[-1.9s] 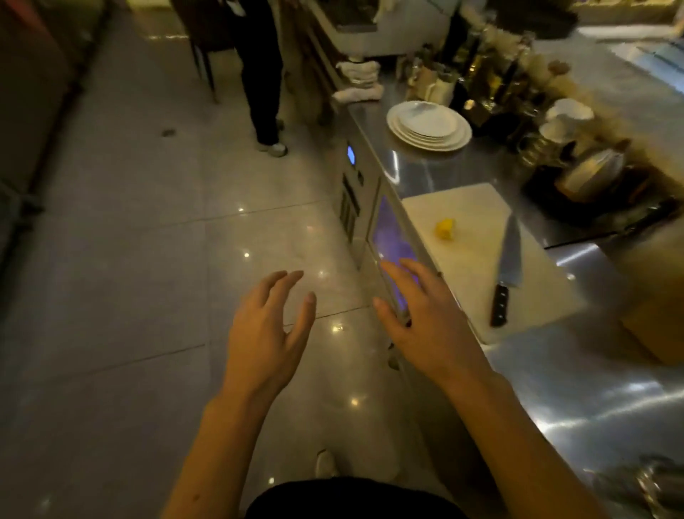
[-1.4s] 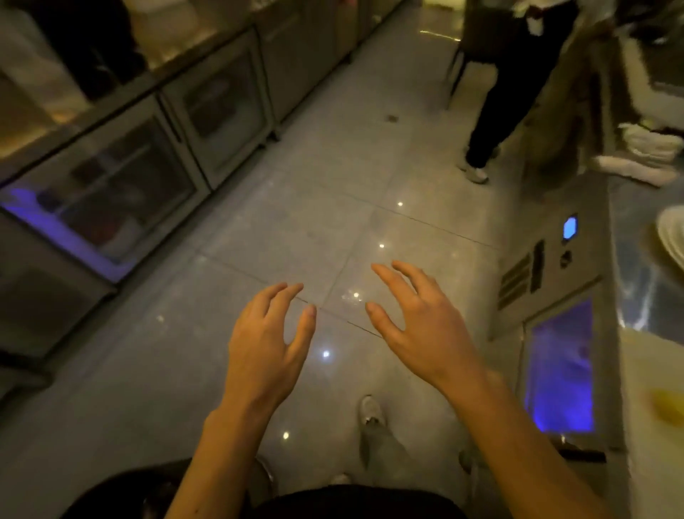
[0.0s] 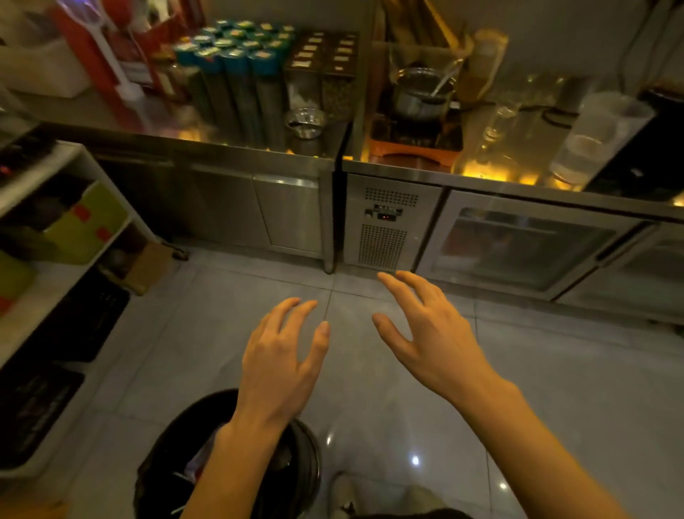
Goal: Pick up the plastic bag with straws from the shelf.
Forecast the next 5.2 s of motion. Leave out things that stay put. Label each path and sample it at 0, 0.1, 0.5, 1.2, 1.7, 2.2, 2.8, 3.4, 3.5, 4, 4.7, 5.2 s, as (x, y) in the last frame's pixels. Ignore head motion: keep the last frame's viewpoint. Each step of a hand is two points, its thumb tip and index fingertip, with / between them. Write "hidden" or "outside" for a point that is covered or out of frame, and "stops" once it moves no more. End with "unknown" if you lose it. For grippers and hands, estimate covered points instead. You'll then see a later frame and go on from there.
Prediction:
left hand: (321, 319)/(313, 296) (310, 293)/(303, 274) (300, 185)/(287, 180) (246, 76)/(231, 66) outside outside outside outside outside outside outside outside
right hand: (375, 308)/(381, 264) (360, 280)/(363, 240) (338, 177)/(337, 149) (272, 69)/(270, 45) outside outside outside outside outside outside outside outside

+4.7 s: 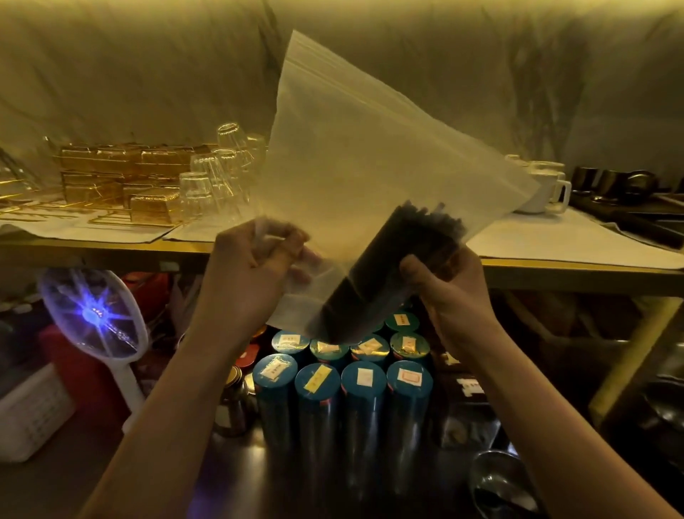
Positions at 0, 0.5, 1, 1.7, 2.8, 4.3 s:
clear plastic zip bag: (374, 193) (444, 317) outside hidden hidden hidden
bunch of black straws: (387, 273) (476, 386) outside hidden hidden hidden
left hand: (298, 232)/(306, 233) (371, 358)/(378, 356) outside unknown
right hand: (398, 267)/(402, 245) (482, 368)/(482, 326) outside unknown

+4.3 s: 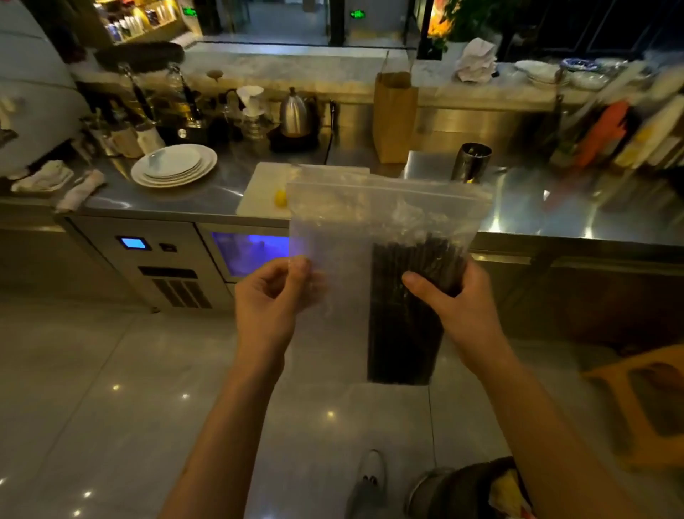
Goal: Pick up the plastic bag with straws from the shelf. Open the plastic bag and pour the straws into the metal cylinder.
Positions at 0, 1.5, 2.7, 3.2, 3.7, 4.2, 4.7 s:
clear plastic zip bag: (376, 273) (433, 121) (448, 123) (438, 123) stops
bunch of black straws: (408, 310) (429, 132) (452, 133) (436, 135) hidden hidden hidden
left hand: (304, 258)/(317, 262) (409, 101)/(413, 101) (434, 106)/(427, 109) (434, 113)/(432, 117) stops
right hand: (408, 272)/(421, 250) (465, 118)/(463, 111) (453, 115)/(449, 116) (441, 117)/(439, 116) stops

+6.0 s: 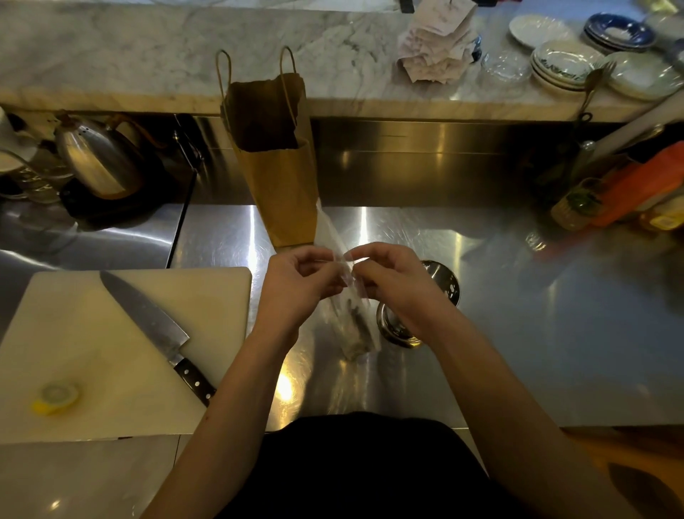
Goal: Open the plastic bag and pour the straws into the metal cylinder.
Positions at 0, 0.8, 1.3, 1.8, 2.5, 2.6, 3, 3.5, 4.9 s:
clear plastic zip bag: (348, 287) (346, 272) (346, 272) (357, 271) (353, 289) (354, 289) (354, 281) (340, 286) (358, 234)
bunch of black straws: (356, 326) (344, 277) (345, 274) (348, 265) (344, 293) (348, 296) (343, 291) (342, 319) (361, 265)
left hand: (337, 262)/(335, 256) (314, 259)/(314, 250) (284, 258)/(285, 246) (318, 260)/(316, 231) (314, 218)/(315, 227) (307, 221)/(310, 229) (300, 230)/(303, 235) (304, 325)/(306, 282) (361, 281)/(363, 258)
right hand: (358, 268)/(345, 259) (385, 258)/(377, 244) (419, 241)/(413, 226) (399, 240)/(399, 230) (376, 285)/(382, 265) (394, 286)/(396, 274) (402, 271)/(400, 268) (394, 240)/(382, 245) (391, 241)/(377, 241)

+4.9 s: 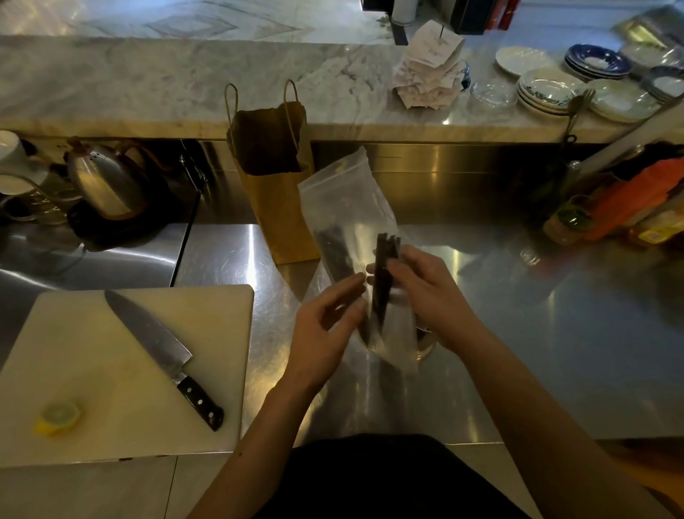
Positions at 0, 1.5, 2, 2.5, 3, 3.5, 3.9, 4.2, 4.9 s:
clear plastic zip bag: (358, 251) (331, 261) (389, 265) (442, 266) (451, 293) (513, 340) (575, 321) (588, 287) (565, 270)
bunch of black straws: (361, 280) (350, 304) (375, 322) (437, 325) (448, 358) (515, 401) (580, 378) (608, 336) (599, 310)
left hand: (362, 296)/(363, 274) (330, 291)/(349, 280) (366, 301)/(374, 285) (429, 307)/(418, 289) (435, 331)/(429, 313) (434, 373)/(449, 366) (495, 357)/(492, 335) (522, 328)/(522, 313) (522, 313)/(528, 301)
right hand: (390, 258)/(376, 258) (379, 254)/(370, 254) (449, 244)/(439, 247) (584, 279)/(535, 286) (497, 416)/(491, 370) (587, 451)/(578, 411) (656, 416)/(654, 386) (677, 356)/outside (664, 317)/(663, 291)

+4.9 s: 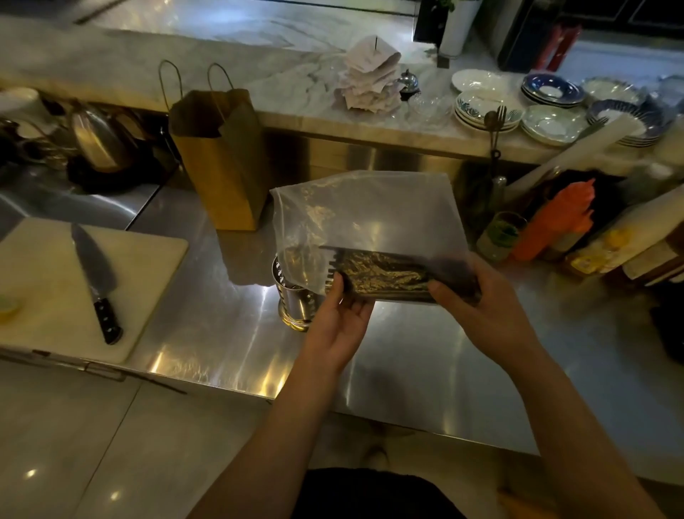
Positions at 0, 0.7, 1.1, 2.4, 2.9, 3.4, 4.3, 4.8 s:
clear plastic zip bag: (372, 235) (357, 236) (346, 231) (339, 220) (331, 214) (321, 215) (307, 209) (305, 206)
bunch of black straws: (398, 276) (385, 279) (374, 277) (371, 268) (366, 259) (355, 258) (339, 255) (340, 254)
left hand: (344, 274)/(360, 268) (336, 276)/(354, 270) (330, 276)/(349, 269) (326, 269)/(349, 263) (319, 267)/(342, 262) (317, 268)/(336, 261) (313, 265)/(331, 257) (310, 262)/(330, 255)
right hand: (431, 283)/(434, 259) (414, 286)/(419, 259) (402, 282)/(405, 258) (389, 261)/(397, 233) (380, 244)/(394, 216) (368, 237)/(378, 211) (350, 219)/(360, 197) (349, 217)/(359, 197)

